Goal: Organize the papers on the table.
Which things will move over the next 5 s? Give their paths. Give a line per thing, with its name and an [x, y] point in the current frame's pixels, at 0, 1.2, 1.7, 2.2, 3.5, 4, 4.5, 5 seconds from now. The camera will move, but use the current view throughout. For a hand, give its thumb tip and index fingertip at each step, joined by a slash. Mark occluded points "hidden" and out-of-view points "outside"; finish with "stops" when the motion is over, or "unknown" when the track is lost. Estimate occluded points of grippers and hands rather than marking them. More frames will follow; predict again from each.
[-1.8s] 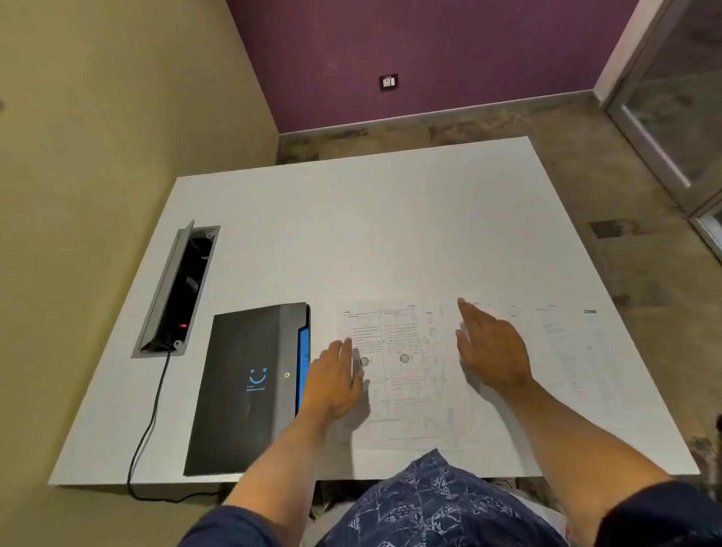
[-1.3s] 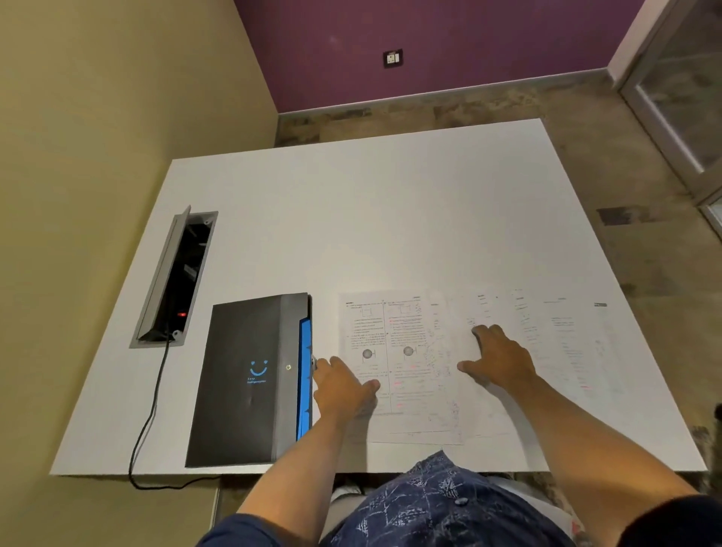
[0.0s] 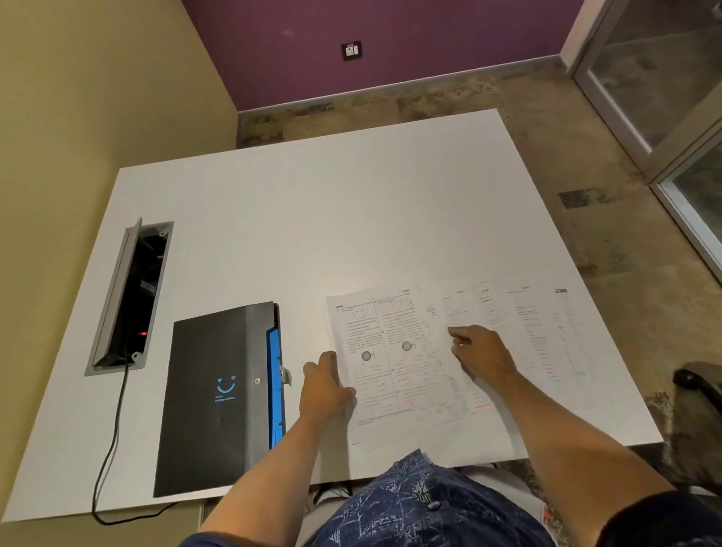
left hand: [355, 392]/[336, 360] [382, 390]/[349, 368] [387, 395]/[348, 366] [386, 394]/[357, 368] [394, 377]/[371, 372] [392, 393]/[369, 363] [392, 376]/[371, 369] [391, 369]/[366, 345]
right hand: [459, 346]/[453, 330] [455, 350]/[454, 350] [491, 347]/[530, 335] [482, 342]/[472, 336] [491, 350]/[500, 337] [494, 347]/[504, 340] [503, 330]/[498, 338] [487, 339]/[475, 342]

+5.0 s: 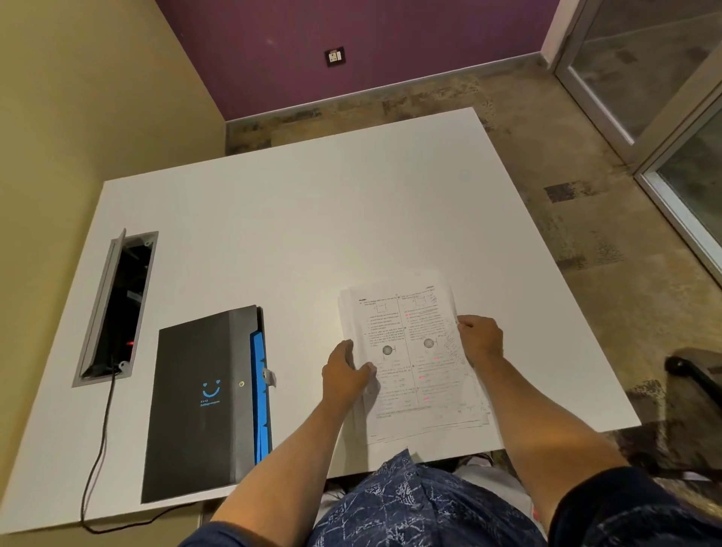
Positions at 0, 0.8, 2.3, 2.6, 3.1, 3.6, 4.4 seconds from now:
stack of printed white papers: [412, 359] [412, 360] [386, 305] [374, 312] [386, 325] [390, 340] [394, 342]
left hand: [372, 366]/[348, 343] [372, 354]/[352, 348] [369, 318]/[361, 301] [349, 302]/[344, 292] [353, 332]/[346, 319] [339, 358]/[344, 344] [340, 358]/[340, 360]
right hand: [466, 333]/[455, 336] [425, 352]/[425, 332] [403, 313]/[408, 289] [407, 311]/[404, 296] [413, 321]/[409, 306] [420, 334]/[419, 326] [431, 344]/[441, 334]

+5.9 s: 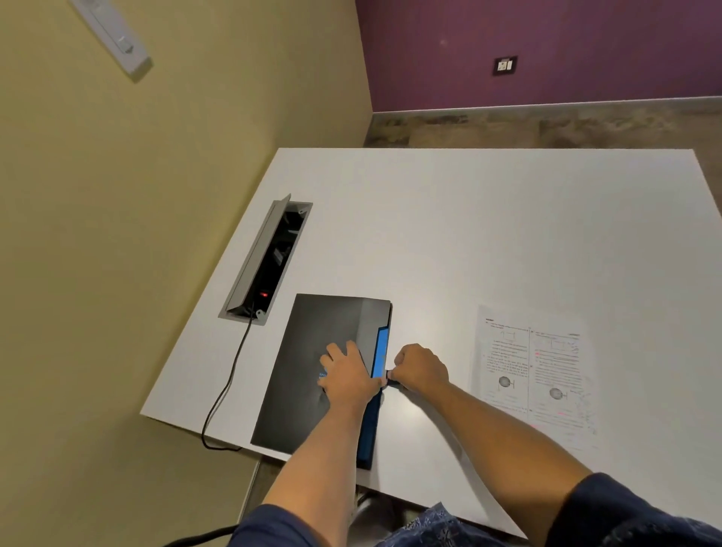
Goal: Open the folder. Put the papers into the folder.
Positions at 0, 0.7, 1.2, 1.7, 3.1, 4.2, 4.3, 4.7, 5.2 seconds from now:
stack of printed white papers: [532, 388] [532, 388] [532, 388] [532, 388] [526, 391] [578, 317] [581, 300] [512, 304] [461, 321]
black expanding folder with blue dividers: [328, 374] [327, 360] [385, 342] [403, 342] [426, 355] [419, 351] [418, 349] [418, 358] [417, 361]
left hand: [385, 380]/[349, 347] [357, 340]/[341, 314] [356, 300]/[362, 284] [342, 292]/[348, 286] [407, 315]/[401, 328] [401, 311]/[394, 324] [401, 311]/[393, 324] [399, 311]/[392, 323] [403, 316]/[396, 326]
right hand: [399, 380]/[399, 375] [390, 341]/[389, 348] [426, 319]/[423, 330] [461, 332]/[463, 342] [540, 399]/[599, 406] [609, 334]/[626, 318] [613, 319]/[630, 300] [554, 307]/[557, 288] [497, 314]/[493, 290]

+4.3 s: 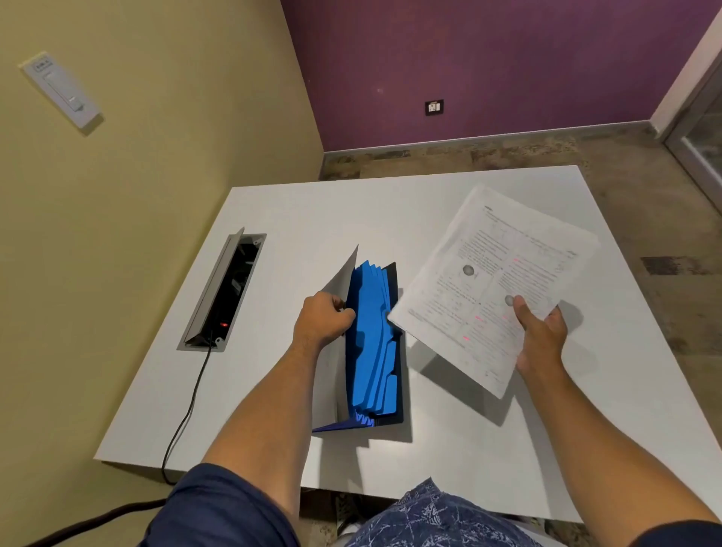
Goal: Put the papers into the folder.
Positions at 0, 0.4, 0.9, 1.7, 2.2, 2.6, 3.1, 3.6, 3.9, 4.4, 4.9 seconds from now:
stack of printed white papers: [492, 289] [437, 298] [397, 318] [376, 325] [373, 322] [376, 321] [375, 320] [379, 311] [400, 317] [383, 316] [376, 317]
black expanding folder with blue dividers: [361, 346] [362, 354] [360, 356] [368, 356] [369, 354] [372, 353] [377, 352] [381, 348] [388, 345] [381, 342] [385, 340]
left hand: [344, 315]/[338, 328] [342, 315]/[337, 326] [347, 319]/[339, 328] [339, 313]/[332, 325] [339, 310]/[332, 321] [341, 310]/[338, 323] [340, 311]/[337, 322] [343, 309]/[336, 314] [335, 306]/[331, 312] [346, 305]/[341, 317] [341, 303]/[339, 314]
right hand: [513, 298]/[525, 282] [466, 294]/[466, 278] [422, 306]/[417, 286] [396, 320]/[385, 314] [395, 313]/[387, 315] [400, 301]/[399, 309] [386, 288]/[391, 286] [400, 279]/[404, 274] [427, 281]/[427, 279] [403, 286]/[404, 286] [399, 290]/[401, 295]

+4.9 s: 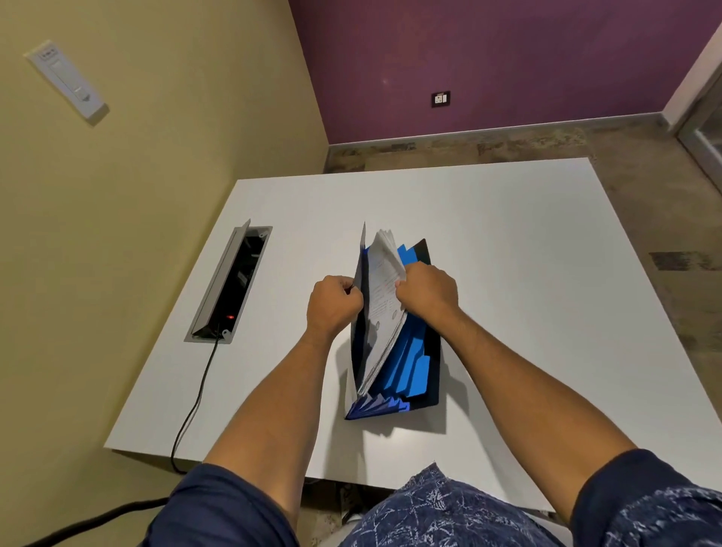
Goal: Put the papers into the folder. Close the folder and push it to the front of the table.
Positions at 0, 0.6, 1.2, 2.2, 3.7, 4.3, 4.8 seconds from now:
stack of printed white papers: [384, 310] [386, 312] [393, 322] [435, 334] hidden hidden hidden
black expanding folder with blue dividers: [393, 333] [400, 332] [407, 333] [411, 344] [425, 355] [428, 354] [415, 331]
left hand: [349, 296]/[347, 307] [356, 294]/[354, 307] [368, 293]/[370, 305] [424, 310]/[415, 321] [416, 400]/[416, 353] [396, 377]/[367, 354] [371, 347]/[357, 351]
right hand: [408, 283]/[409, 288] [410, 280]/[411, 284] [388, 281]/[410, 294] [457, 328]/[458, 336] [466, 368]/[464, 358] [473, 360]/[484, 358] [461, 337]/[461, 340]

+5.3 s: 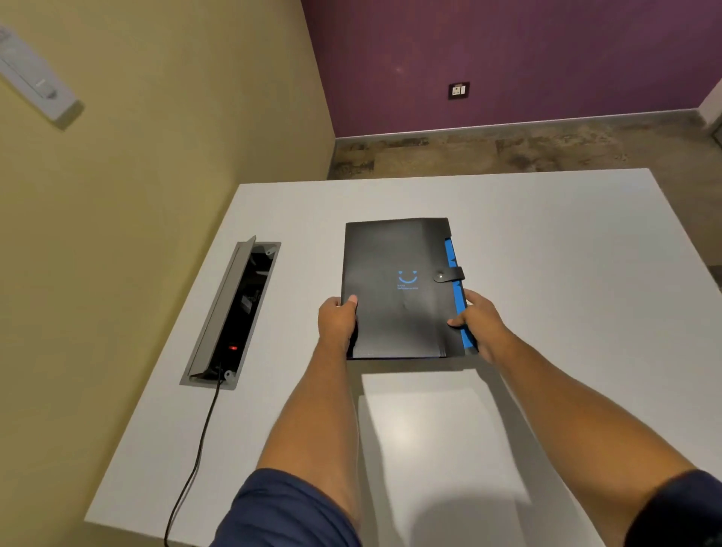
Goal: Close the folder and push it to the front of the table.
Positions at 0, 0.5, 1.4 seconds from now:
black expanding folder with blue dividers: [404, 286] [362, 247] [351, 232]
left hand: [353, 301]/[345, 313] [349, 293]/[320, 269] [341, 285]/[312, 260]
right hand: [456, 328]/[449, 299] [402, 275]/[403, 262] [370, 280]/[383, 249]

